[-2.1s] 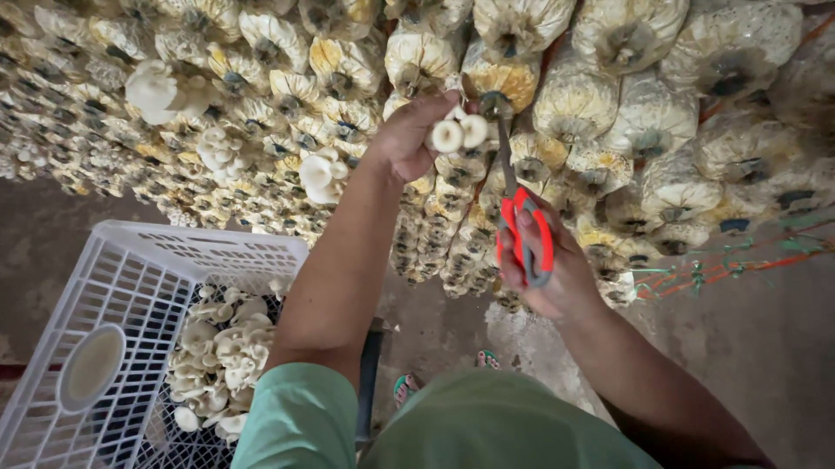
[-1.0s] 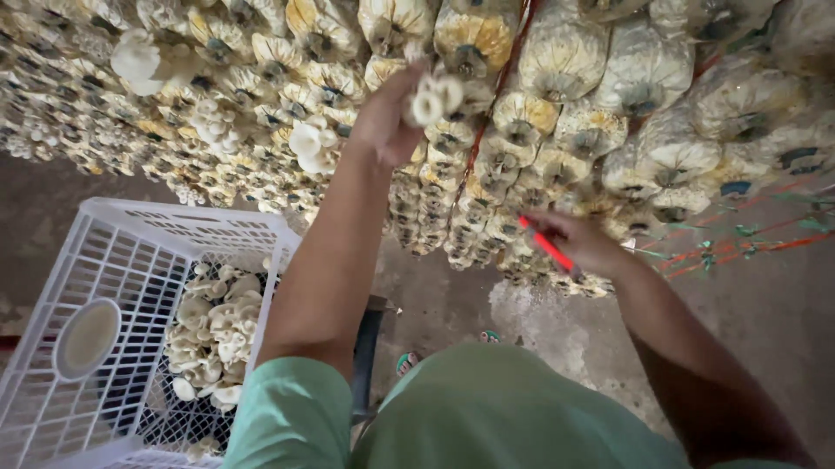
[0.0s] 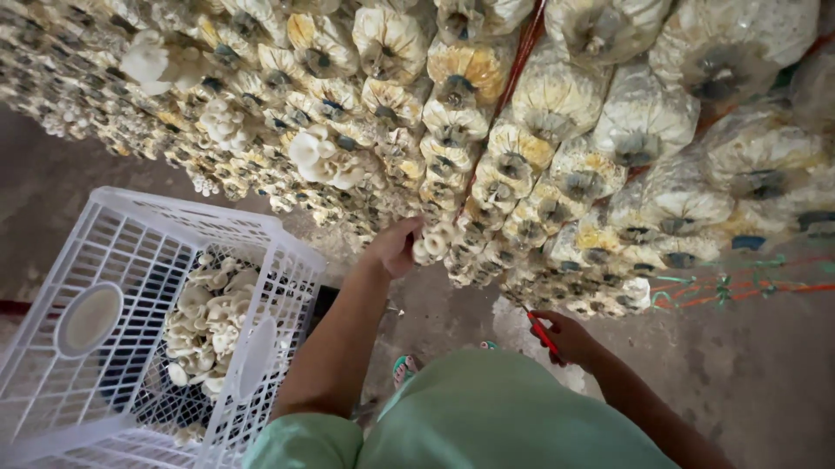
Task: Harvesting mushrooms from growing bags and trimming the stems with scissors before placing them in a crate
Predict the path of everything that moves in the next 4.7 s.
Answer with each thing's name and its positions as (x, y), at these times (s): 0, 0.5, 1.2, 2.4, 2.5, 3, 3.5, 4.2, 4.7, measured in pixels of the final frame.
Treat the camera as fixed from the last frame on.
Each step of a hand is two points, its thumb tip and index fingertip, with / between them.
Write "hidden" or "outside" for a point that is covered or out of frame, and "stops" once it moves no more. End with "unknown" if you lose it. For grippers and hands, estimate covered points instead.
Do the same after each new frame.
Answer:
red and gray scissors: (539, 328) (525, 314) (672, 157) (750, 118) (789, 117) (670, 141) (720, 149) (560, 306) (497, 322)
small oyster mushroom cluster: (434, 242) (419, 248) (387, 259) (390, 271) (388, 272) (388, 280) (382, 283) (384, 266) (369, 266)
left hand: (422, 217)/(425, 230) (406, 231)/(404, 243) (376, 242)/(382, 246) (378, 257)/(387, 259) (376, 258)/(383, 258) (372, 270)/(379, 271) (366, 276)/(377, 274) (366, 273)/(371, 283) (372, 285)/(378, 290)
right hand: (537, 326)/(532, 314) (522, 312)/(512, 298) (702, 170)/(653, 148) (731, 120)/(713, 108) (777, 111)/(743, 97) (641, 149)/(677, 90) (688, 158)/(721, 74) (548, 323)/(539, 263) (489, 346)/(473, 307)

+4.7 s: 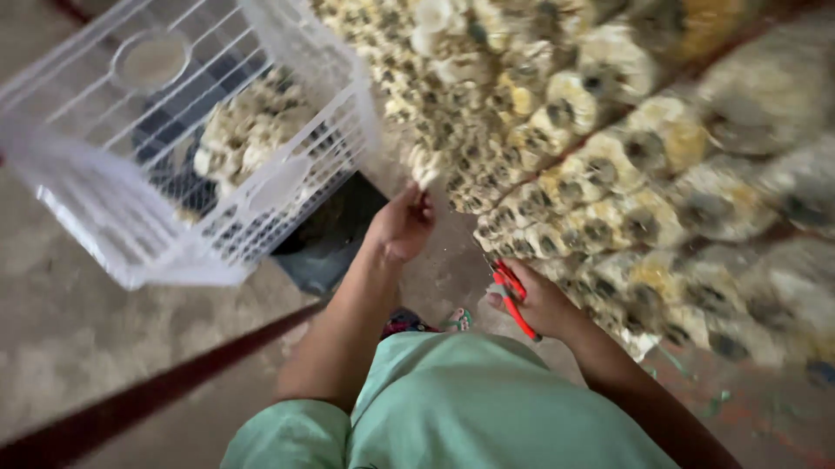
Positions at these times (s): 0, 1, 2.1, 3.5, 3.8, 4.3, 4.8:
red and gray scissors: (508, 287) (353, 165) (296, 143) (297, 138) (294, 135) (294, 126) (305, 107)
small oyster mushroom cluster: (423, 167) (222, 61) (139, 90) (161, 90) (156, 90) (152, 97) hidden
left hand: (414, 186)/(417, 194) (213, 84)/(245, 115) (180, 110)/(201, 136) (203, 138)/(201, 161) (194, 142)/(193, 167) (202, 161)/(204, 188) (318, 246)/(315, 258)
right hand: (488, 301)/(494, 262) (358, 194)/(333, 140) (286, 159)/(274, 137) (289, 162)/(276, 141) (288, 162)/(272, 139) (283, 149)/(268, 123) (292, 129)/(286, 105)

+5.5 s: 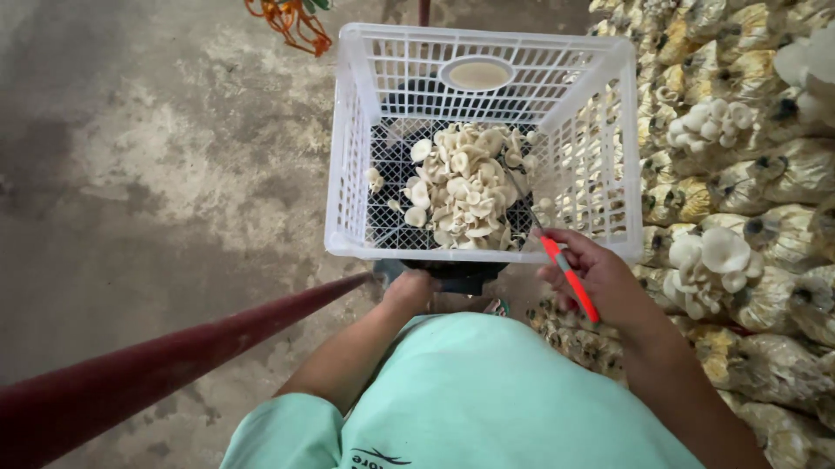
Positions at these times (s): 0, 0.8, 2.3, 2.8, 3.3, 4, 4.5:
red and gray scissors: (560, 258) (510, 186) (533, 174) (527, 128) (545, 139) (563, 132) (556, 130)
pile of trimmed oyster mushrooms: (466, 185) (466, 185) (470, 194) (467, 194) (466, 199) (450, 179) (451, 184)
left hand: (438, 284)/(428, 289) (398, 346)/(394, 360) (474, 198)/(485, 186) (462, 184)/(455, 167) (402, 124)/(396, 128) (471, 211)/(471, 185) (451, 222)/(452, 201)
right hand: (538, 273)/(539, 236) (499, 190)/(487, 176) (518, 188)/(524, 153) (527, 143)/(520, 103) (541, 152)/(537, 112) (550, 141)/(553, 110) (543, 139)/(545, 110)

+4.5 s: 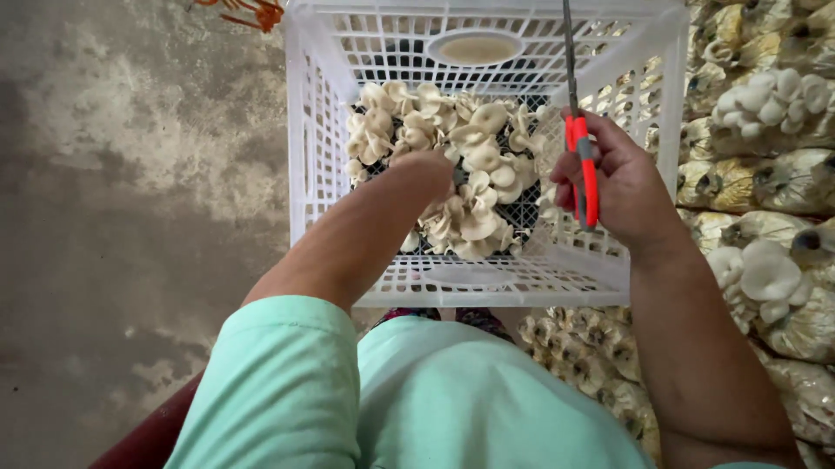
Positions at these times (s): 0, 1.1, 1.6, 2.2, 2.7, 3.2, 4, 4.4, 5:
red and gray scissors: (581, 146) (630, 167) (613, 375) (580, 435) (608, 460) (659, 399) (662, 355) (684, 367) (689, 379)
large oyster mushroom cluster: (759, 280) (759, 280) (759, 280) (759, 280) (759, 280) (713, 243) (757, 270) (749, 270) (720, 261)
pile of trimmed oyster mushrooms: (450, 169) (442, 166) (455, 179) (436, 150) stops
left hand: (450, 221)/(451, 194) (492, 190)/(487, 187) (552, 183)/(545, 176) (723, 366)/(702, 363) (705, 299)/(689, 309) (692, 271)/(699, 257) (755, 273)/(725, 262) (755, 276)/(717, 265) (720, 265)/(698, 264)
right hand: (563, 160)/(567, 115) (606, 181)/(615, 132) (604, 368)/(613, 345) (575, 428)/(591, 407) (603, 450)/(629, 426) (658, 396)/(678, 373) (661, 357)/(689, 345) (692, 360)/(706, 345) (677, 387)/(710, 359)

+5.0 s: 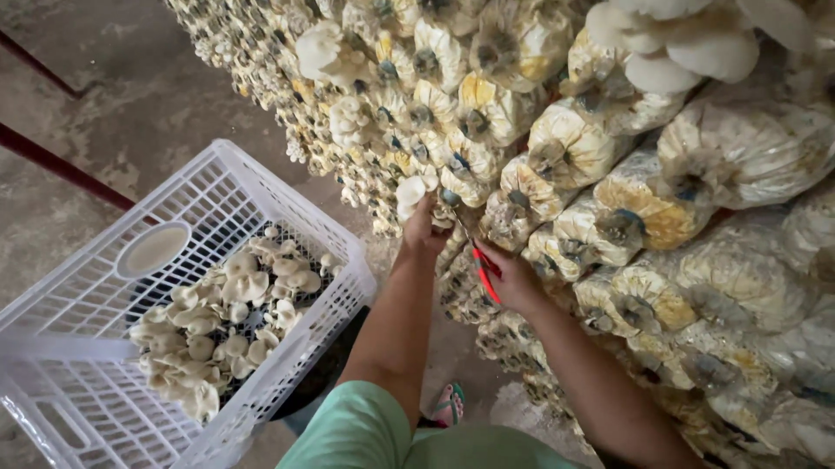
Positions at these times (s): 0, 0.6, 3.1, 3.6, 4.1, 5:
red and gray scissors: (481, 264) (471, 267) hidden hidden (232, 335) (153, 349)
large oyster mushroom cluster: (417, 197) (419, 199) (276, 385) (233, 448) (188, 373) (92, 381)
left hand: (438, 196)/(439, 206) (441, 194)/(436, 209) (325, 364)/(309, 343) (254, 406)/(247, 383) (219, 357)/(212, 347) (163, 349)/(176, 330)
right hand: (486, 276)/(471, 243) (460, 265)/(464, 258) unknown

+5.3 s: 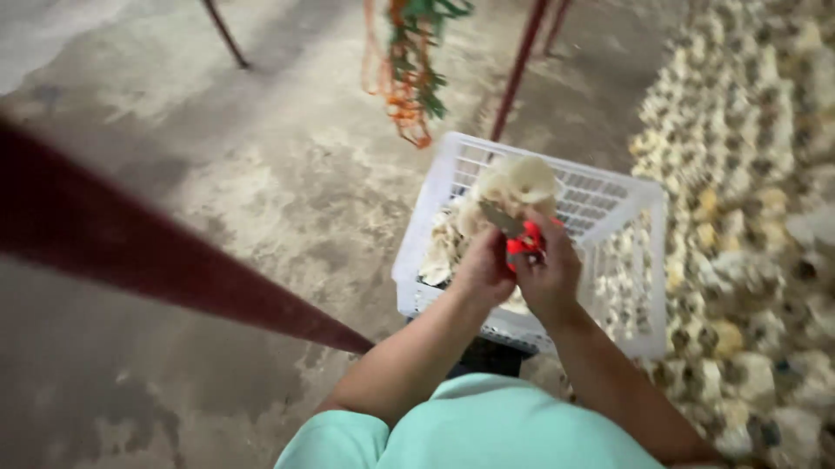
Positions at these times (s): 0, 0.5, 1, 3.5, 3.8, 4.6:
red and gray scissors: (519, 238) (550, 307) (535, 342) hidden (529, 295) (646, 243)
large oyster mushroom cluster: (514, 191) (493, 199) (504, 212) (464, 214) (440, 214) (466, 215)
left hand: (514, 218)/(537, 228) (474, 207)/(482, 215) (484, 219)/(497, 229) (450, 202)/(455, 226) (439, 219)/(443, 229) (456, 210)/(460, 226)
right hand: (512, 243)/(530, 218) (520, 314)/(534, 274) (516, 350)/(529, 308) unknown

